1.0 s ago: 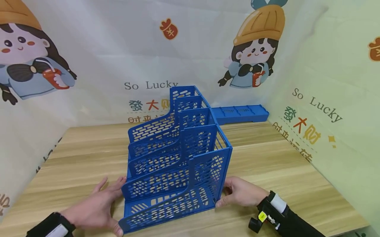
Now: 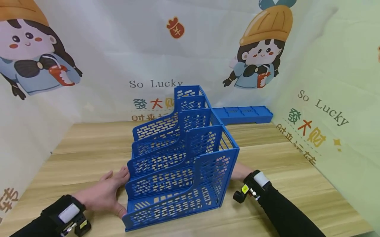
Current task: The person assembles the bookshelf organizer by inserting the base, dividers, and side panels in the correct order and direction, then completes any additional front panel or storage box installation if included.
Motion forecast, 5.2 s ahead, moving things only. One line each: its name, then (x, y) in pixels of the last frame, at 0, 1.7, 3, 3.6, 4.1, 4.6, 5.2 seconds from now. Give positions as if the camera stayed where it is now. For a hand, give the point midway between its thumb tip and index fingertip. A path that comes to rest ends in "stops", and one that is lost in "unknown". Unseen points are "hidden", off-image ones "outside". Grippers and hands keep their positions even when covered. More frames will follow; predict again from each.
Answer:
blue perforated file rack: (182, 161) (182, 162) (168, 147) (171, 148) (168, 153) stops
left hand: (131, 187) (135, 214) (141, 137) (142, 131) (111, 103) (120, 97) (123, 99)
right hand: (209, 168) (206, 122) unknown

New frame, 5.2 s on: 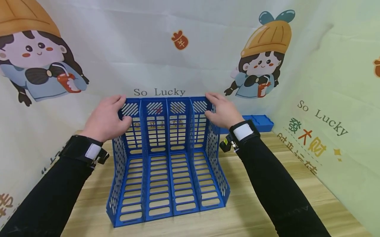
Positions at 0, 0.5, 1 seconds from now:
left hand: (128, 106) (127, 105) (117, 134)
right hand: (201, 102) (200, 103) (216, 182)

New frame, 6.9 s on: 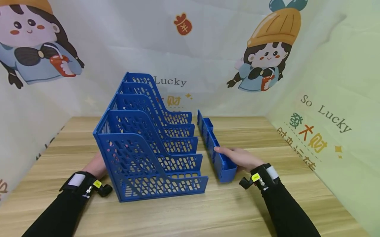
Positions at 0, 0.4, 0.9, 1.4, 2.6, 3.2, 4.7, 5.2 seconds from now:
long blue compartment tray: (216, 147) (215, 141) (212, 140) (211, 142) (207, 143) stops
right hand: (212, 149) (213, 143) (210, 142) (207, 144) (203, 143) (203, 143) (200, 148) (200, 124)

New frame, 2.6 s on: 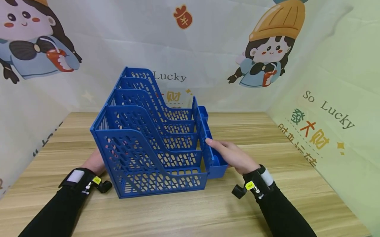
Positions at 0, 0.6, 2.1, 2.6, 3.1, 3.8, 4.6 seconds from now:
right hand: (203, 140) (203, 140) (201, 145) (200, 120) (192, 118) (199, 119) (196, 124)

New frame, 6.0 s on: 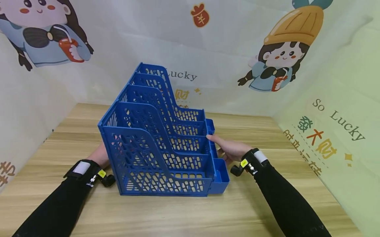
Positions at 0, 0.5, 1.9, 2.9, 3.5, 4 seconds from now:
blue perforated file rack: (155, 135) (155, 134) (154, 135) (186, 131) (191, 114) hidden
long blue compartment tray: (214, 153) (213, 153) (213, 155) (185, 189) (191, 161) hidden
right hand: (203, 137) (199, 131) (198, 134) (198, 167) (226, 147) unknown

